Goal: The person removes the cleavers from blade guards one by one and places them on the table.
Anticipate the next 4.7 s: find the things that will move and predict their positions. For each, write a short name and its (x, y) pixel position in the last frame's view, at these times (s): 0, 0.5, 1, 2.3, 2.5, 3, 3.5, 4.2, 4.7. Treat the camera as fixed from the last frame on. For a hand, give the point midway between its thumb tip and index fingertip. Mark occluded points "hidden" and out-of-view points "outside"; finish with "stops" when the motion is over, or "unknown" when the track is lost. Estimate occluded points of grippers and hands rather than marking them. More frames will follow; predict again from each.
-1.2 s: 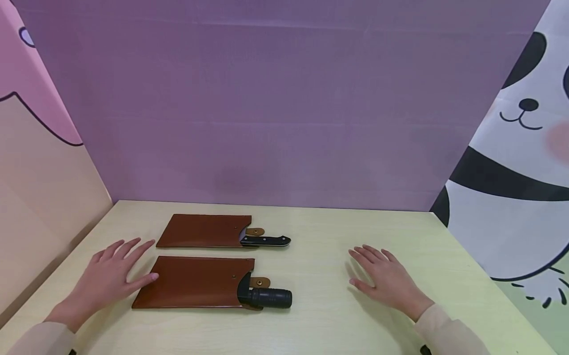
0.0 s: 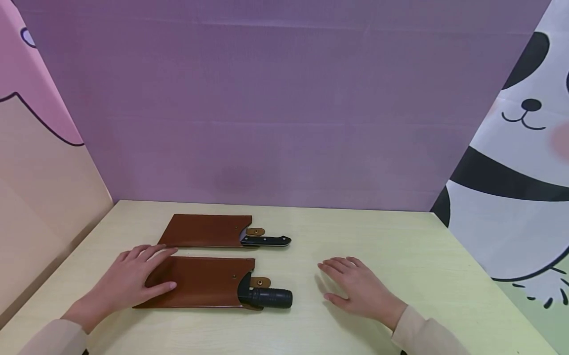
left hand: (192, 264) (201, 267) (208, 272) (214, 280) stops
right hand: (332, 275) (318, 281) (306, 284) (283, 295) (281, 294) (279, 295) (275, 295) stops

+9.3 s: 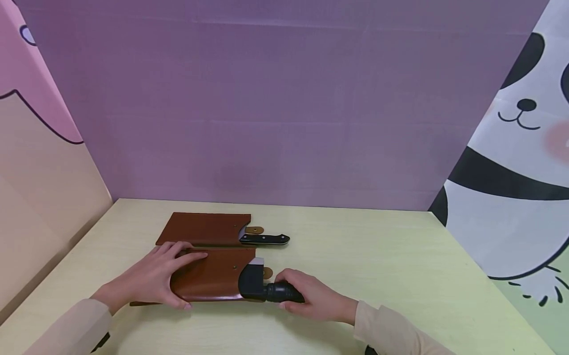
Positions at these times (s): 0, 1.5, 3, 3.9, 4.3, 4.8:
black cleaver with round handle: (254, 285) (258, 283) (262, 282) (264, 281) stops
brown leather blade guard: (197, 275) (195, 276) (189, 276) (185, 277) (182, 278) (180, 279)
left hand: (214, 275) (212, 277) (206, 277) (203, 278) stops
right hand: (288, 291) (296, 291) (303, 291) (308, 292) (311, 292) (314, 292)

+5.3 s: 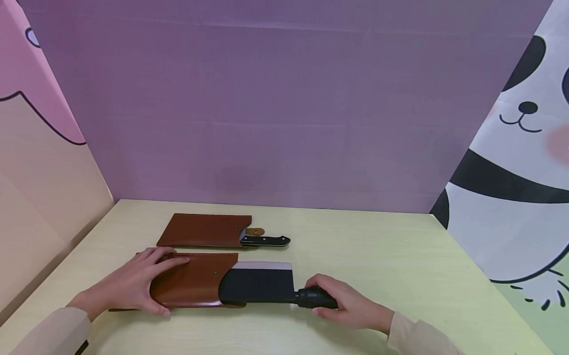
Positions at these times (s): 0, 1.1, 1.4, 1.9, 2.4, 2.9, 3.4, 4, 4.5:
black cleaver with round handle: (270, 285) (278, 286) (282, 286) (288, 287) (293, 286) (298, 285) (305, 285) (316, 284) (325, 287)
right hand: (318, 296) (329, 297) (332, 298) (338, 298) (343, 297) (349, 297) (354, 298) (365, 297) (374, 299)

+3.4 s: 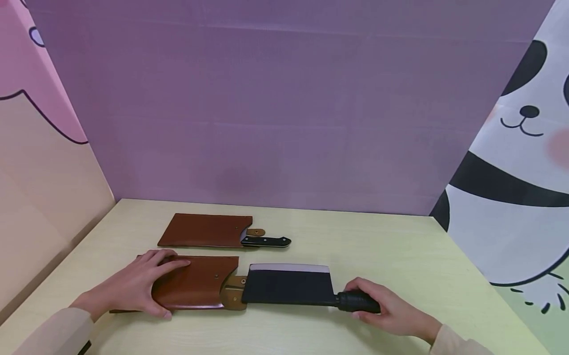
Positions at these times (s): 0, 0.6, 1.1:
black cleaver with round handle: (307, 287) (318, 286) (327, 289)
right hand: (356, 300) (367, 299) (376, 301)

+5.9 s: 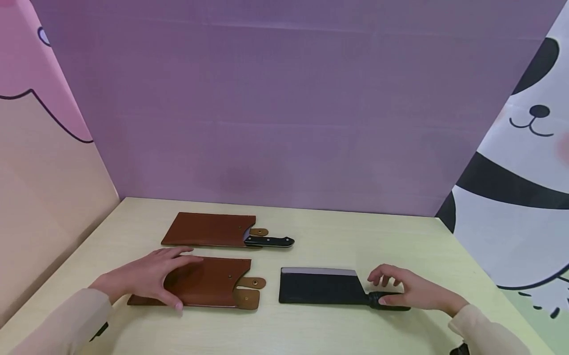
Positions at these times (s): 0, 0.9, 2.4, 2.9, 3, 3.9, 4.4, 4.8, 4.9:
left hand: (208, 277) (209, 261) (218, 238) (221, 228) (221, 227) (222, 229) stops
right hand: (381, 285) (347, 268) (309, 243) (303, 235) (300, 234) (285, 238) stops

